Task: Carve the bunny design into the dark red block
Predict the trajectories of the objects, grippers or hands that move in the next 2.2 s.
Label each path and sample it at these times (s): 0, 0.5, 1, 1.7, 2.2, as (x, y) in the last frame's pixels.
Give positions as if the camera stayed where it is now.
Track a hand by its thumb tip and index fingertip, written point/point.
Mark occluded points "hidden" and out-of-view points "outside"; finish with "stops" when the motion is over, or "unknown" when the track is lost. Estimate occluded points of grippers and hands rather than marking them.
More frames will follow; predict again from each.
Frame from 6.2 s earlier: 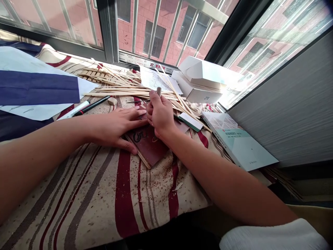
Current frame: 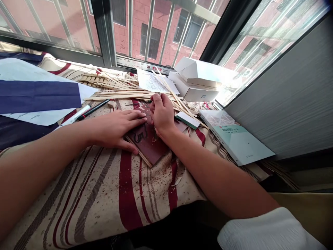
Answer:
wooden-handled carving knife: hidden (154, 117) (154, 114) (155, 108) hidden

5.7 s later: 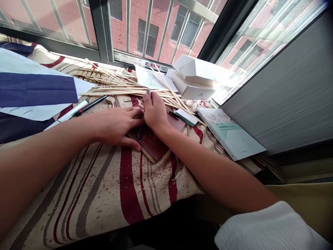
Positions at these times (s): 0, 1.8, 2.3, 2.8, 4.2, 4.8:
wooden-handled carving knife: (151, 108) (152, 112) (150, 111) (147, 109) (156, 113) (159, 110)
left hand: (142, 150)/(148, 124) (145, 155)/(152, 123) (145, 156)/(152, 124) (144, 157)/(152, 126) (143, 154)/(151, 125) (144, 154)/(149, 119)
right hand: (139, 90)/(145, 101) (140, 85)/(141, 87) unknown

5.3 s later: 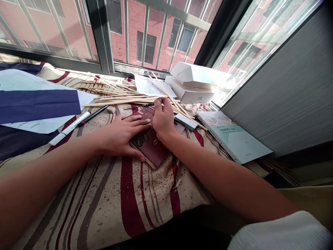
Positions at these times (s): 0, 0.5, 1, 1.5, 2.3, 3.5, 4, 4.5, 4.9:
wooden-handled carving knife: (158, 121) (158, 119) (158, 116) (158, 119) (155, 122) hidden hidden (161, 130) (164, 120)
left hand: (146, 162)/(150, 125) (143, 158)/(151, 127) (139, 157)/(150, 127) (146, 163)/(153, 129) (147, 162)/(155, 130) (211, 92)/(192, 89) unknown

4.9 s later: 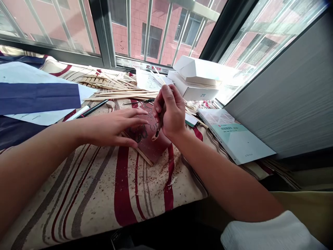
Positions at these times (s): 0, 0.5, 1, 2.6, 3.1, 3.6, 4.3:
wooden-handled carving knife: (162, 115) (161, 116) (159, 115) (154, 134) (159, 128) (164, 126) (177, 120)
left hand: (138, 145)/(151, 124) (138, 151)/(152, 125) (139, 151)/(152, 125) (188, 116)/(175, 119) (184, 104)/(181, 108) (177, 103)/(176, 102) (143, 139)/(149, 121)
right hand: (159, 74)/(161, 96) (165, 68)/(162, 101) (168, 61)/(166, 106) unknown

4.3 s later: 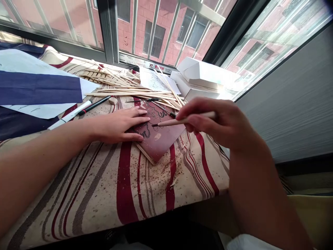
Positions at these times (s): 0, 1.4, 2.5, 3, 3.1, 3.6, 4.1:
wooden-handled carving knife: (183, 120) (179, 145) (174, 147) (174, 148) (173, 148) (164, 150) (189, 135)
left hand: (144, 138)/(151, 120) (140, 137)/(132, 119) (138, 137)/(129, 121) (139, 138)/(128, 122) (139, 138)/(128, 122) (139, 138)/(128, 124) (142, 140)/(139, 119)
right hand: (180, 119)/(174, 122) (195, 150)/(169, 141) (188, 159)/(170, 142) (191, 158)/(167, 142) (190, 159)/(167, 144) (184, 164)/(163, 145) (190, 138)/(193, 136)

